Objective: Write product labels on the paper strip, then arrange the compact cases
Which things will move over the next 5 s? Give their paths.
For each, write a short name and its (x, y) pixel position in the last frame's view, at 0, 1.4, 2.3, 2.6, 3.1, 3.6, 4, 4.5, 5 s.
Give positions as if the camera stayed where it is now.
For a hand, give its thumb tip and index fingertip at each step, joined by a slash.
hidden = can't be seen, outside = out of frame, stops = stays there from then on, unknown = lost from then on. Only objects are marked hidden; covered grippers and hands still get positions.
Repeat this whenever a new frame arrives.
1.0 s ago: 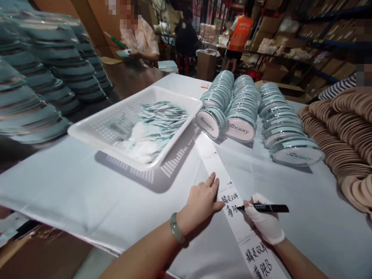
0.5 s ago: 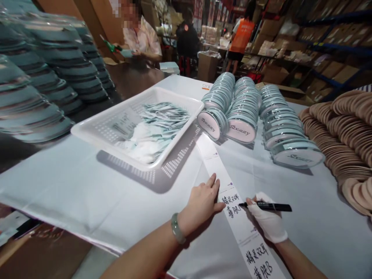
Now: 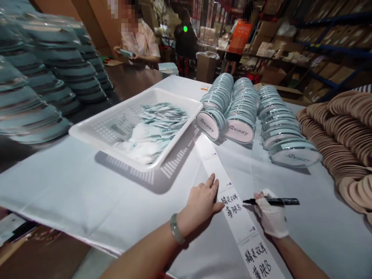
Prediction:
black marker pen: (271, 201) hidden (244, 195) (243, 195) (246, 194) (247, 194) (246, 195) (247, 195) (248, 192)
white paper label strip: (232, 206) (230, 199) stops

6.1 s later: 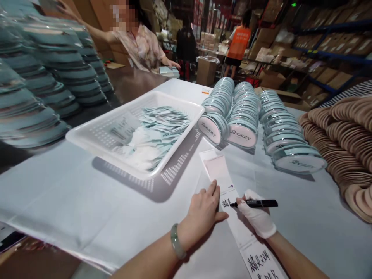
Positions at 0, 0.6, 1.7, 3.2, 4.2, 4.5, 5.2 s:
black marker pen: (254, 204) (255, 202) (259, 200) (253, 211) (255, 213) stops
right hand: (235, 196)/(243, 204) (237, 195)/(247, 202) (242, 192)/(252, 200) (234, 202)/(239, 210) (234, 205)/(239, 216) (235, 207)/(242, 217) (236, 204)/(242, 215)

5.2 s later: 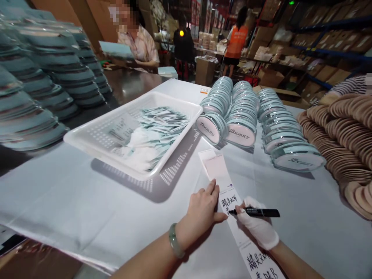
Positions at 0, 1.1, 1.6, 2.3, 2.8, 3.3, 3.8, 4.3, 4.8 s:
black marker pen: (255, 212) (255, 214) (258, 211) (259, 211) (261, 209) (263, 208) (265, 208) (276, 202) (280, 197)
white paper label strip: (231, 208) (231, 207) (231, 207) (231, 208) (231, 208) (232, 208) (232, 208) (232, 208) (248, 220)
left hand: (224, 219)/(218, 189) (224, 219)/(217, 188) (224, 219)/(218, 189) (224, 219)/(218, 189) (223, 218)/(218, 189) (224, 217)/(218, 189) (224, 217)/(218, 189) (224, 218)/(218, 190) (235, 218)/(238, 205)
right hand: (236, 203)/(242, 214) (237, 205)/(245, 216) (238, 202)/(247, 213) (239, 203)/(249, 214) (241, 200)/(252, 211) unknown

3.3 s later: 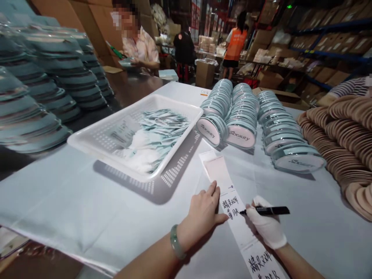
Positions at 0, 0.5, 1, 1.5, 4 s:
black marker pen: (264, 210) (266, 209) (277, 203) (281, 198) (264, 229)
white paper label strip: (232, 209) (233, 209) (233, 210) (249, 222) (239, 215)
left hand: (225, 218)/(218, 191) (225, 218)/(219, 191) (225, 219)/(219, 191) (236, 220)/(239, 207) (238, 237)/(226, 196)

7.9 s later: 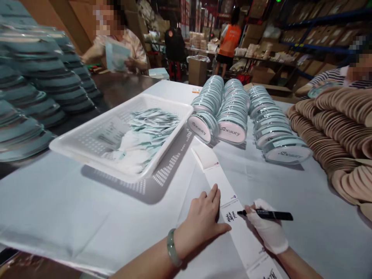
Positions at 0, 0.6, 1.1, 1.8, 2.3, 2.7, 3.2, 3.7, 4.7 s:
black marker pen: (265, 215) (264, 213) (270, 212) (269, 212) (268, 212) (270, 217) (257, 227) (259, 226) (262, 228)
left hand: (230, 228)/(220, 191) (229, 229)/(219, 191) (229, 229)/(219, 190) (229, 229)/(219, 190) (230, 229)/(219, 191) (227, 227)/(219, 189) (224, 218)/(219, 189) stops
right hand: (243, 205)/(251, 216) (245, 205)/(255, 216) (248, 203)/(258, 213) (248, 204)/(259, 213) (248, 204)/(256, 214) (250, 207)/(259, 216) (237, 217)/(241, 227) (238, 216)/(241, 226) (240, 217)/(245, 228)

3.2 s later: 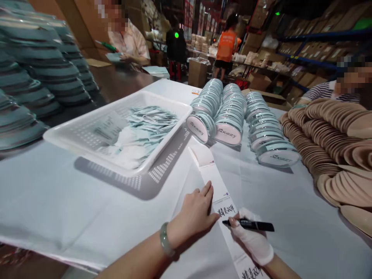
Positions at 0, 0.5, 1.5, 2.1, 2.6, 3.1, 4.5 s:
black marker pen: (248, 224) (250, 223) (253, 225) (253, 226) (252, 226) hidden (258, 223)
right hand: (230, 214)/(233, 224) (231, 213)/(233, 224) (233, 214)/(237, 226) (232, 217)/(239, 229) (232, 217)/(236, 227) unknown

